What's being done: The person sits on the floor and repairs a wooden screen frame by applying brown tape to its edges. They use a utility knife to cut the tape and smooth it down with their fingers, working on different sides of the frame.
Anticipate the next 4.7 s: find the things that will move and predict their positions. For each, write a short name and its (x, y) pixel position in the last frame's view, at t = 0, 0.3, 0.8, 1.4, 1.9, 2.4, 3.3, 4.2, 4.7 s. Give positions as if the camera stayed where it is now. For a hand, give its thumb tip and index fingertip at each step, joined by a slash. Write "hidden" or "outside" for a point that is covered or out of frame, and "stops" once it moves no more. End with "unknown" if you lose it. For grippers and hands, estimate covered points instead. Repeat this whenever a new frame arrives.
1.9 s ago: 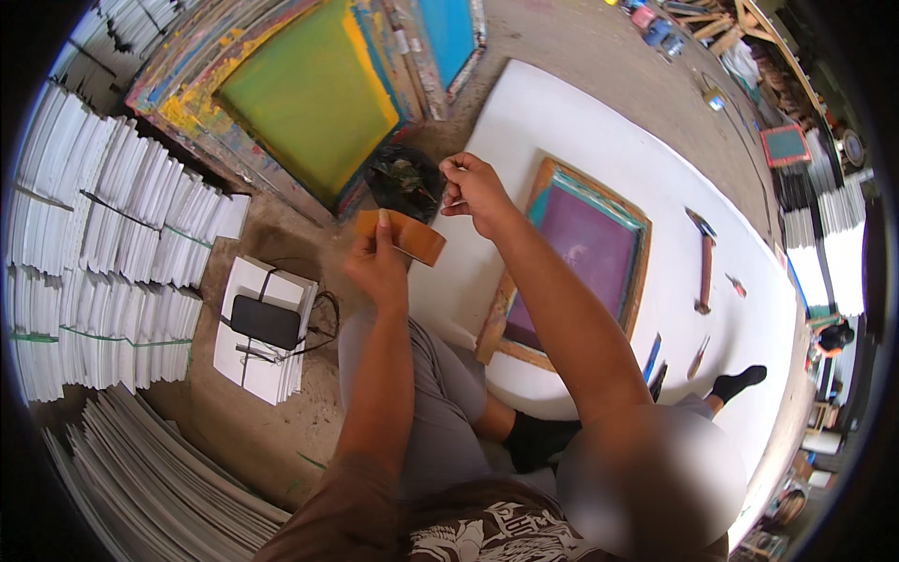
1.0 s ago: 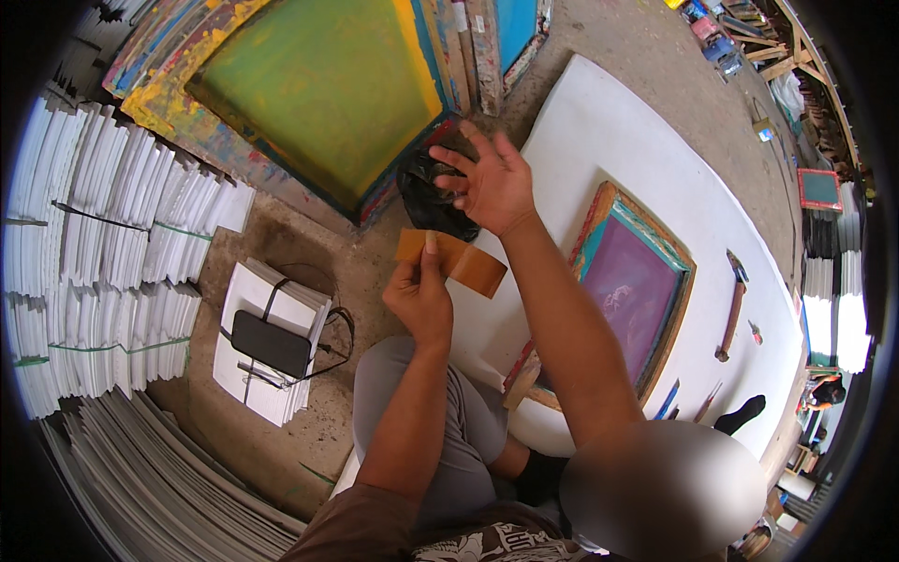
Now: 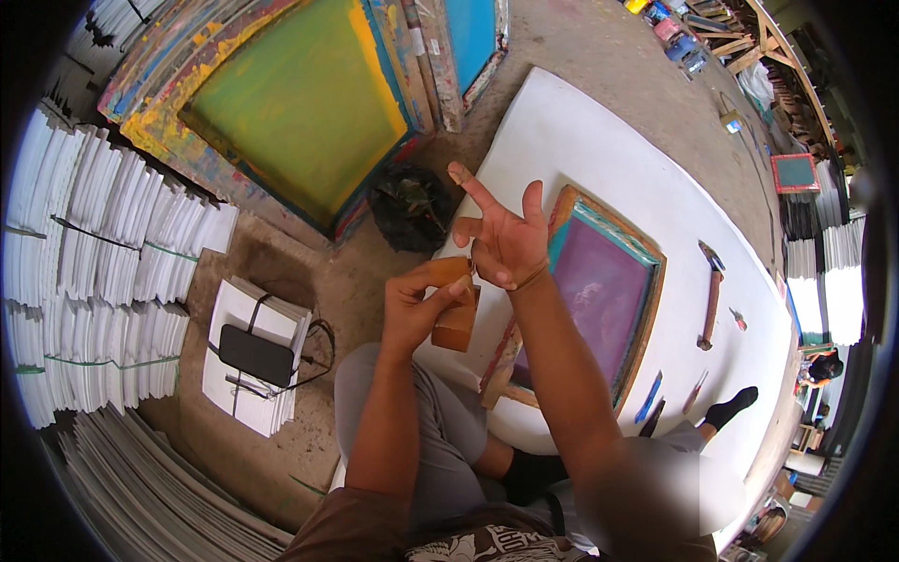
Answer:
small scrap of tape: (459, 173) (486, 160) (458, 213) (413, 186) (429, 185) (433, 189) (434, 225) (445, 244) (445, 236)
left hand: (459, 288)/(461, 275) (441, 280)/(447, 273) (425, 274)/(434, 270) (408, 274)/(418, 261) (417, 276)/(425, 262) (421, 275)/(432, 270) (427, 276)/(434, 268) (429, 268)/(435, 265) (437, 269)/(440, 264)
right hand: (543, 175)/(455, 167) (535, 178)/(479, 159) (453, 228)/(452, 206) (419, 200)/(414, 176) (430, 205)/(425, 172) (432, 206)/(429, 179) (453, 206)/(457, 169) (452, 242)/(450, 235) (446, 226)/(446, 227)

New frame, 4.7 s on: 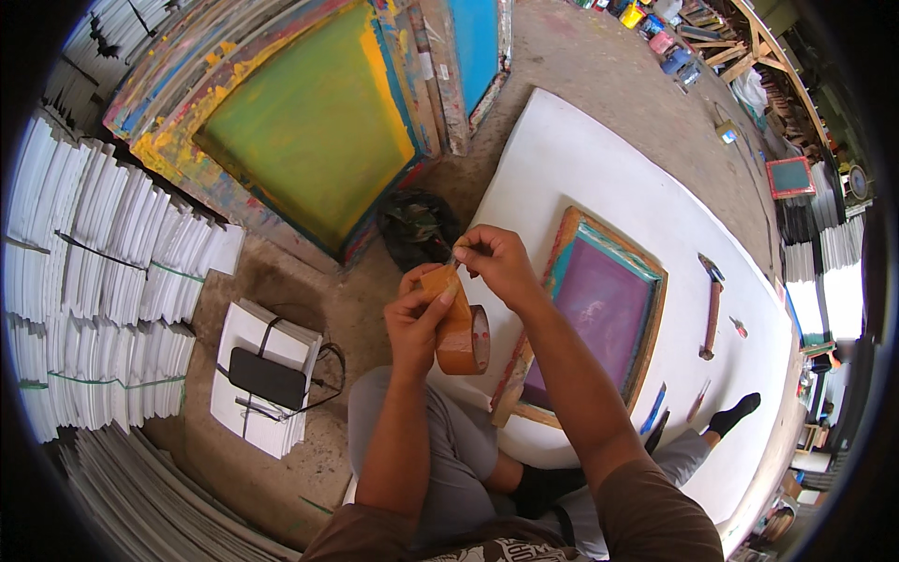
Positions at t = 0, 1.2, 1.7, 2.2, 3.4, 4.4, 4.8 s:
roll of brown tape: (464, 340) (464, 347) (460, 342) (530, 381) (584, 453) (620, 444) (617, 450)
small scrap of tape: (455, 260) (428, 215) hidden hidden hidden hidden hidden
left hand: (449, 294)/(452, 288) (455, 297)/(460, 290) (449, 290)/(452, 285) (525, 338)/(527, 332) (549, 432)/(535, 433) (523, 408)/(508, 409) (517, 410)/(500, 408)
right hand: (457, 251)/(456, 252) (431, 222)/(431, 212) (493, 253)/(492, 252) (506, 395)/(537, 366) (575, 471)/(601, 446) (616, 452)/(628, 434) (602, 464)/(621, 439)

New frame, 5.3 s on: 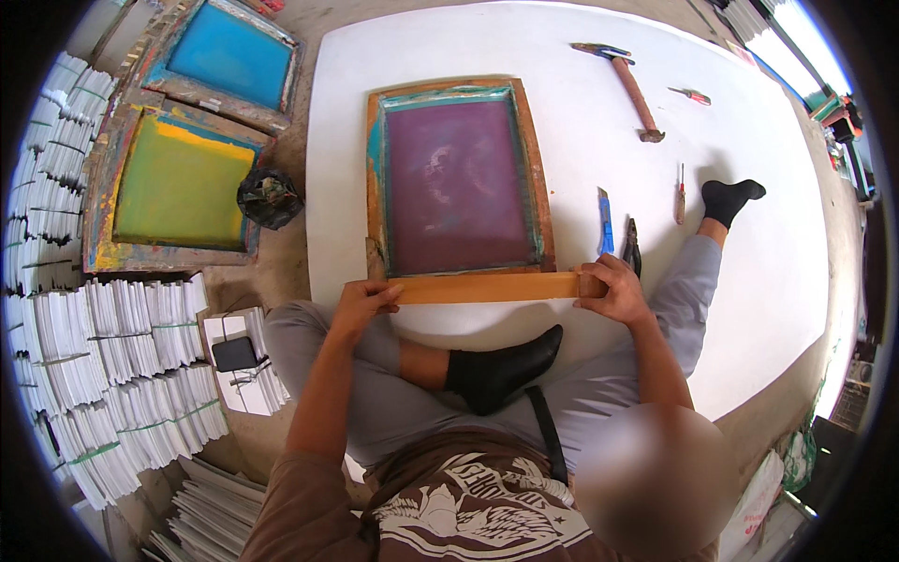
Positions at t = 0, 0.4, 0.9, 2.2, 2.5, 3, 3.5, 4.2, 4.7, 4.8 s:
roll of brown tape: (590, 284) (582, 278) (582, 271) (570, 268) (568, 269) (574, 268) (572, 268) (580, 275) stops
blue utility knife: (605, 222) (605, 222) (605, 222) (605, 222) (605, 222) (605, 222) (605, 222) (605, 222) (615, 205) (614, 202)
left hand: (399, 286)/(396, 292) (402, 286)/(394, 293) (397, 282)/(391, 291) (392, 280)/(383, 285) stops
right hand: (580, 307)/(585, 271) (577, 298)/(578, 274) (572, 291)/(571, 277) (567, 287)/(559, 270) (569, 289)/(560, 271) (568, 287)/(560, 271) (564, 279)/(556, 265) (569, 245)/(581, 232) (609, 221)/(621, 217) (605, 225)/(617, 223)

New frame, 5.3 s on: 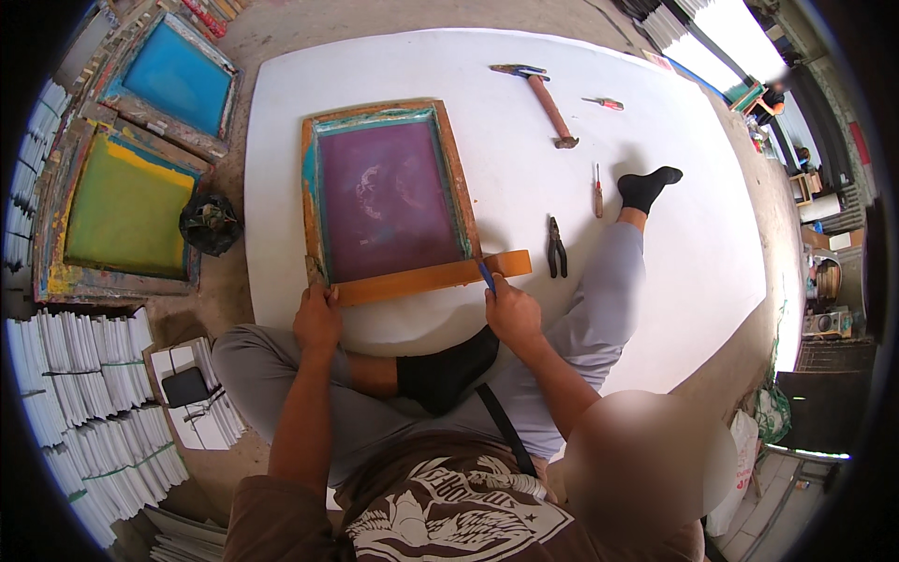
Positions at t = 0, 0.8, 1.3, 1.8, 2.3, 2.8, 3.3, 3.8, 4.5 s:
roll of brown tape: (510, 263) (510, 263) (510, 263) (510, 263) (510, 263) (509, 267) (511, 274) (536, 200) (524, 198)
blue utility knife: (486, 274) (484, 274) (484, 273) (483, 273) (484, 291) (510, 254) (511, 260) (531, 210) (513, 234)
right hand: (489, 294)/(496, 278) (486, 294)/(494, 281) (485, 292)/(494, 285) (484, 292)/(493, 289) (492, 311)/(496, 307) (510, 271)/(519, 265) (515, 272)/(527, 259) (528, 218)/(539, 208) (513, 243)/(526, 230)

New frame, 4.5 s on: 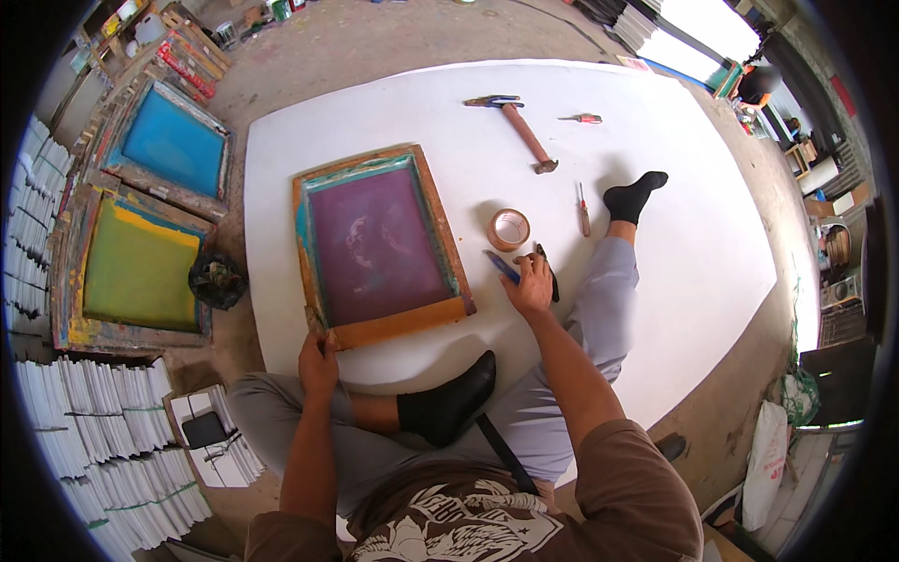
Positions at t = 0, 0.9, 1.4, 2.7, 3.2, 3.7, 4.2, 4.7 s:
strip of brown tape: (400, 323) (396, 316) (392, 307) (389, 304) (392, 309) (392, 317) stops
left hand: (332, 334)/(326, 338) (330, 328)/(326, 335) (320, 317)/(318, 322) (319, 321)/(318, 318) (327, 326)/(328, 320) (330, 332)/(331, 328) stops
right hand: (507, 275)/(518, 261) (466, 298)/(467, 293) (470, 287)/(470, 282) (467, 287)/(473, 277) (468, 295)/(466, 289) stops

